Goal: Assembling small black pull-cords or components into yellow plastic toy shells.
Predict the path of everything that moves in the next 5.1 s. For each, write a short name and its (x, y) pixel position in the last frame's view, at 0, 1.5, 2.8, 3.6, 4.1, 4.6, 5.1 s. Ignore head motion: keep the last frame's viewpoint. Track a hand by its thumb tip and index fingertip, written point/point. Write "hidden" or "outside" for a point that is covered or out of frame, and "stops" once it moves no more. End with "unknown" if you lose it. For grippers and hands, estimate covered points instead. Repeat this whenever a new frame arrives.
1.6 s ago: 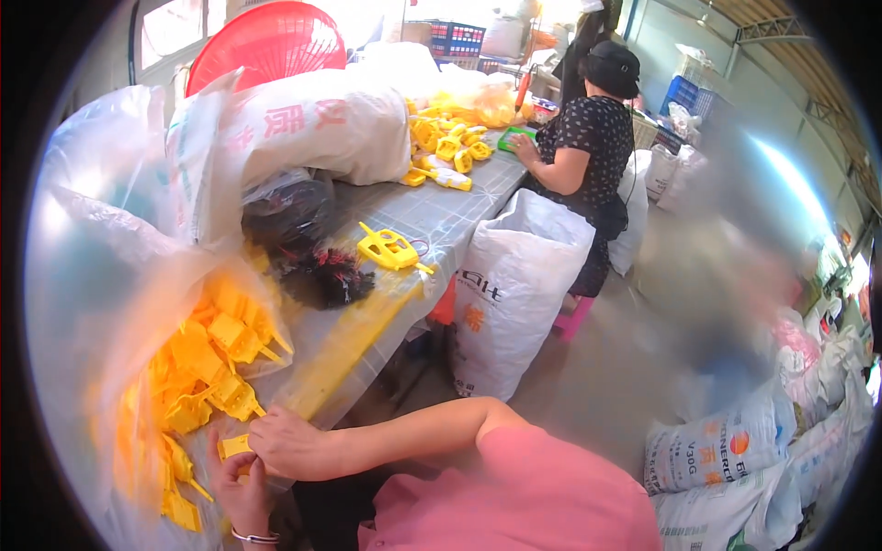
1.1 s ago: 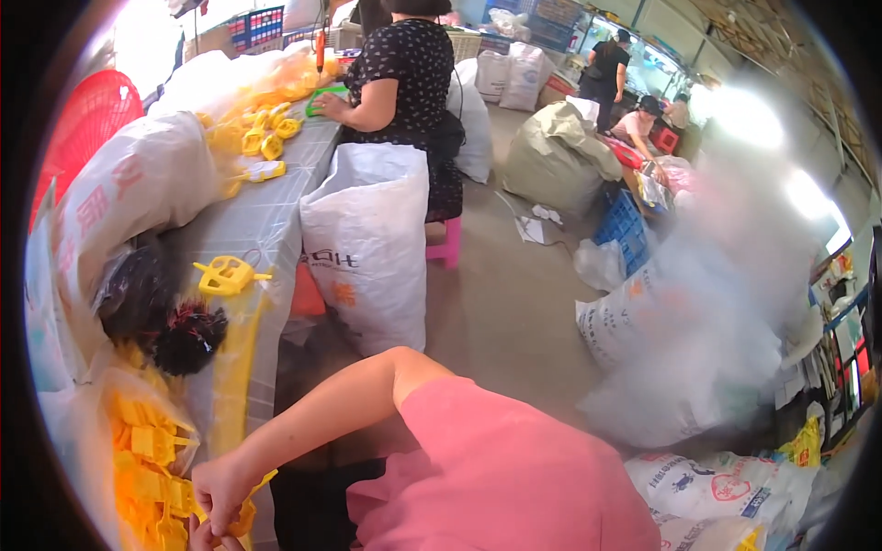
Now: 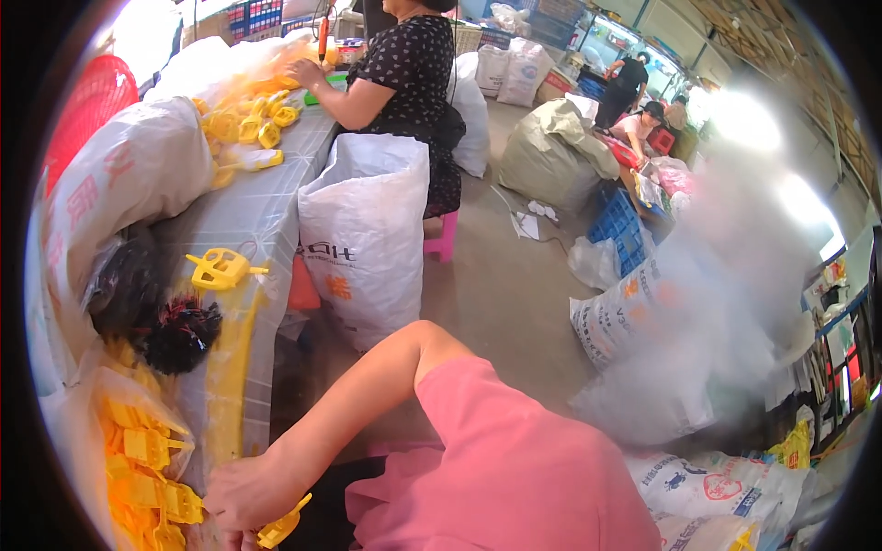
yellow plastic toy shell: hidden (163, 548) (238, 541) (229, 530) (216, 550) (221, 536) (219, 535)
small black component with thin wires: hidden hidden hidden (241, 544) (244, 538) (248, 533) (236, 513)
right hand: (251, 533)/(241, 519) (177, 513)/(170, 505) (190, 366)/(179, 355) (258, 526)/(251, 525) (247, 495)/(231, 485) (251, 532)/(249, 529) (238, 511)/(238, 507)

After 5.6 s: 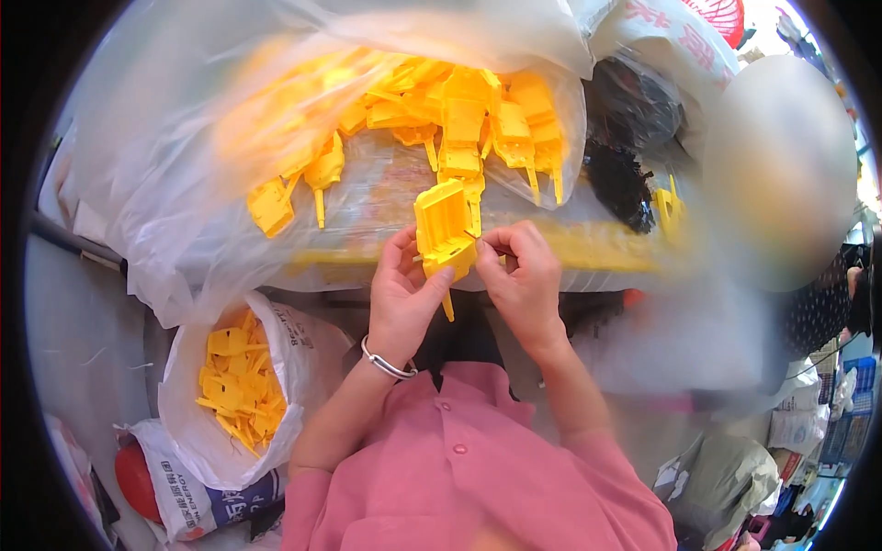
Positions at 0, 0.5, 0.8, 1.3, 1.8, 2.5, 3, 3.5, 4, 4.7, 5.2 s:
yellow plastic toy shell: (445, 231) (452, 231) (456, 234) (448, 236) (440, 236) (485, 242) (454, 235) (432, 279) (438, 299) (446, 343) (453, 326)
small black component with thin wires: (473, 238) (467, 234) (471, 234) (465, 236) (458, 234) (509, 258) (429, 224) (438, 238) (444, 264) hidden hidden
left hand: (451, 270)/(425, 227) (458, 276)/(432, 231) (462, 280)/(438, 233) (459, 281)/(439, 236) (448, 284)/(427, 239) (450, 277)/(443, 234) (427, 226)/(425, 220) (429, 232)/(432, 225) (439, 284)/(451, 250) (456, 317)/(446, 308) (437, 287)/(448, 285)
right hand: (485, 248)/(491, 248) (481, 244)/(485, 244) (482, 244)/(487, 242) (479, 243)/(484, 240) (467, 244)/(472, 242) (473, 246)/(481, 227) (519, 236)/(528, 213) (443, 255)/(448, 248) (459, 270)/(455, 265) (460, 290)/(455, 294) (467, 297)/(459, 295)

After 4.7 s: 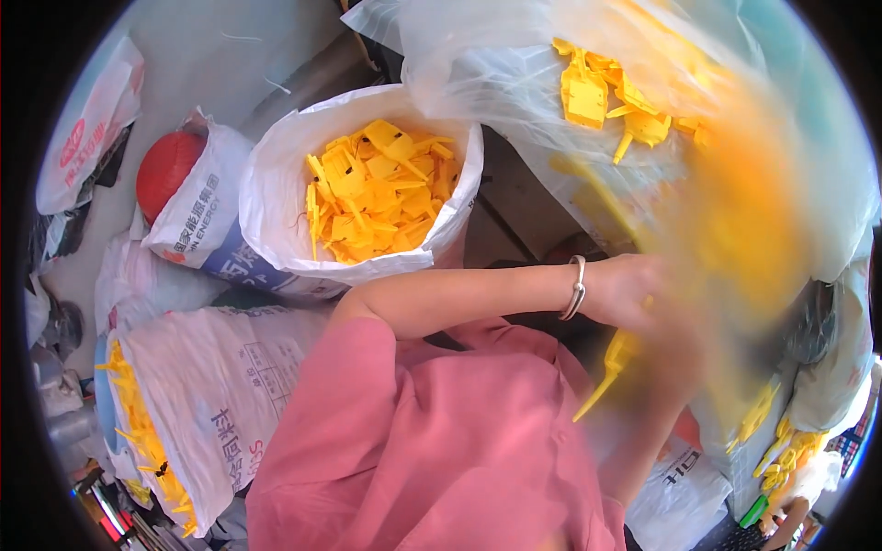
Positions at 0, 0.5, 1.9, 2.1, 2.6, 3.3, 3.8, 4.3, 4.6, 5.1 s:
yellow plastic toy shell: (627, 344) (638, 337) (641, 319) (639, 308) (656, 294) (644, 292) (652, 308) (620, 299) (572, 269) (565, 277)
left hand: (660, 337)/(656, 323) (660, 302)/(664, 308) (665, 296)/(665, 297) (659, 289)/(660, 287) (661, 281)/(668, 274) (657, 281)/(660, 278) (670, 285)/(673, 286) (660, 265)/(661, 264) (626, 238)/(625, 232) (621, 247)/(616, 243)
right hand: (670, 321)/(672, 322) (669, 330)/(667, 324) (677, 298)/(677, 295) (672, 300)/(674, 296) (683, 291)/(684, 290) (665, 299)/(673, 296) (686, 302)/(690, 300) (658, 274)/(662, 265) (633, 239)/(638, 235) (629, 242)/(626, 248)

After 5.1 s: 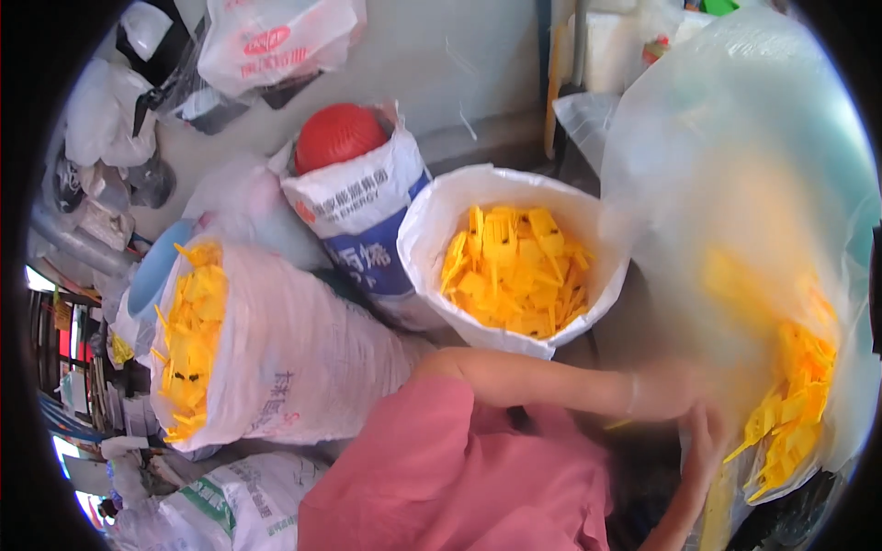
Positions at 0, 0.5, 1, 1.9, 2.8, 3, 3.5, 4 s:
yellow plastic toy shell: (642, 416) (658, 432) (667, 434) (668, 443) hidden hidden hidden hidden
yellow plastic toy shell: hidden hidden hidden hidden (757, 424) (757, 417) (722, 432) (715, 479)
left hand: (692, 408)/(690, 404) (680, 418)/(676, 414) (692, 420)/(700, 417) (692, 437)/(690, 434) (513, 237)/(517, 221) (680, 379)/(689, 367) (720, 437)/(743, 414) (716, 474)/(713, 477)
right hand: (699, 406)/(694, 410) (699, 427)/(705, 425) (700, 423)/(706, 422) (716, 433)/(719, 436) (729, 442)/(737, 451) (723, 447)/(728, 453) (726, 550)/outside (715, 506)/(725, 511)

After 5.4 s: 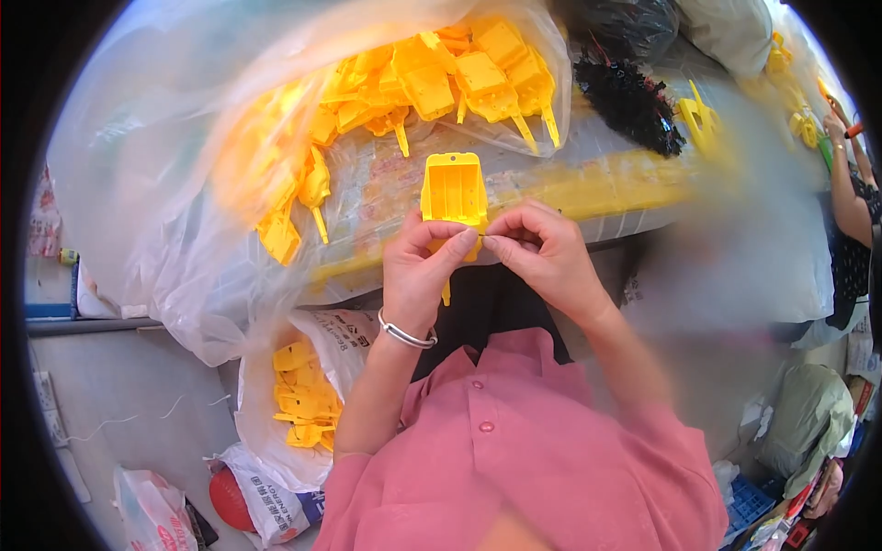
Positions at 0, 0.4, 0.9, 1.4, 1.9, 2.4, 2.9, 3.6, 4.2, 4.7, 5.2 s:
yellow plastic toy shell: (453, 201) (446, 211) (436, 212) (441, 214) (447, 215) (446, 213) (457, 212) (462, 208) (471, 223) (459, 230) (440, 258)
small black component with thin wires: (481, 234) (488, 217) (465, 217) (464, 214) (465, 213) (461, 210) (467, 210) (442, 199) (449, 194) (450, 207) (451, 220)
left hand: (472, 237)/(469, 233) (449, 232)/(413, 182) (453, 243)/(411, 202) (462, 248)/(421, 203) (467, 252)/(430, 209) (468, 252)/(429, 208) (472, 256)/(439, 209) (431, 196)/(429, 194) (423, 190)/(428, 180) (453, 237)/(452, 204) (449, 241)/(450, 224)
right hand: (494, 244)/(497, 236) (506, 225)/(507, 219) (479, 226)/(485, 223) (479, 224)/(485, 220) (482, 223)/(486, 216) (478, 220)/(483, 213) (477, 214)/(481, 202) (527, 182)/(533, 146) (465, 205)/(463, 194) (472, 224)/(468, 219) (466, 213)/(461, 209)

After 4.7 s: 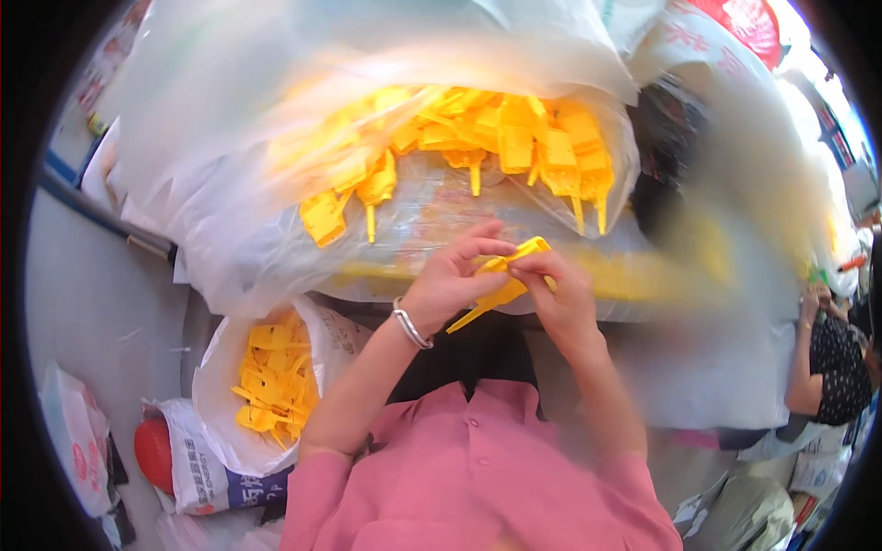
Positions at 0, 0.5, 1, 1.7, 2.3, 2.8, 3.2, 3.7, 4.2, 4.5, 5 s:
yellow plastic toy shell: (510, 274) (483, 292) (476, 289) (476, 293) (488, 300) (494, 296) (491, 307) (497, 317) (500, 314) (531, 297) (509, 304)
small black component with thin wires: (505, 252) (504, 264) (499, 260) (498, 268) (506, 265) hidden hidden hidden hidden (552, 268) (524, 264)
left hand: (505, 278)/(511, 251) (496, 281)/(500, 266) (489, 273)/(488, 268) (491, 276)/(490, 270) (495, 280)/(497, 278) (486, 267)/(495, 258) (499, 279)/(508, 271) (507, 300)/(509, 292) (505, 290)/(512, 280) (540, 271)/(536, 267) (520, 270)/(519, 270)
right hand: (521, 273)/(521, 268) (519, 262)/(518, 257) (529, 268)/(517, 241) (512, 279)/(508, 265) (521, 264)/(527, 262) (509, 286)/(509, 276) (512, 282)/(509, 269) (518, 302)/(517, 286) (527, 297)/(518, 263) (566, 276)/(558, 250) (534, 267)/(528, 260)

